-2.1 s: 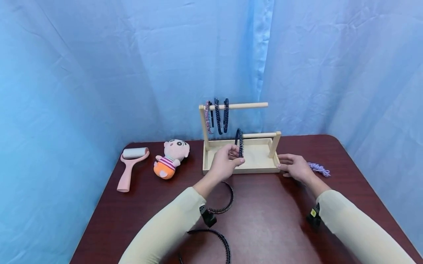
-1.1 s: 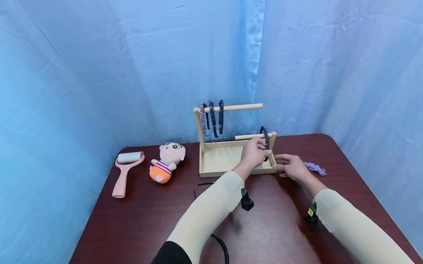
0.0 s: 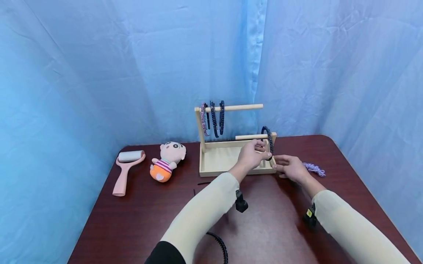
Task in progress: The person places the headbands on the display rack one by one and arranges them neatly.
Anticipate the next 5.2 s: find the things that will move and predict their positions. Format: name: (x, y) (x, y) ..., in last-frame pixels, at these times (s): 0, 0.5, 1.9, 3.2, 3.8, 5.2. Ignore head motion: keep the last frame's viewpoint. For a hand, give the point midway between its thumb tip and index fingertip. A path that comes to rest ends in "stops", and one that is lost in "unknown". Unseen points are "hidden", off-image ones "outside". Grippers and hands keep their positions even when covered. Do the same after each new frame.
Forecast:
black headband with pale beads: (204, 186) (204, 186) (218, 198) (212, 196) (219, 180) (251, 139)
left hand: (271, 149) (247, 155) (217, 210) (210, 209) (218, 196) (253, 148)

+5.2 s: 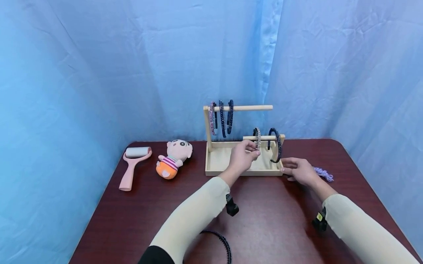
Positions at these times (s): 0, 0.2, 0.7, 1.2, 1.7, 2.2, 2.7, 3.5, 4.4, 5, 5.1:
black headband with pale beads: (258, 140) (263, 140) (267, 143) stops
black beaded headband: (217, 246) (217, 246) (217, 246) (217, 246) (217, 246) (217, 246) (217, 246) (210, 251) (210, 238) (211, 218) (211, 212)
left hand: (261, 149) (266, 150) (272, 151) (270, 151) (249, 168) (222, 209) (219, 260) outside (216, 261) (215, 234) (213, 227)

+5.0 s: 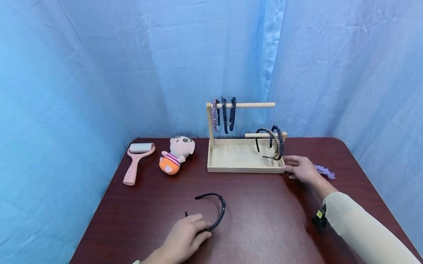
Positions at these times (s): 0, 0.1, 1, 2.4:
black beaded headband: (210, 211) (211, 205) (232, 159) hidden
left hand: (216, 229) (214, 221) (236, 172) unknown

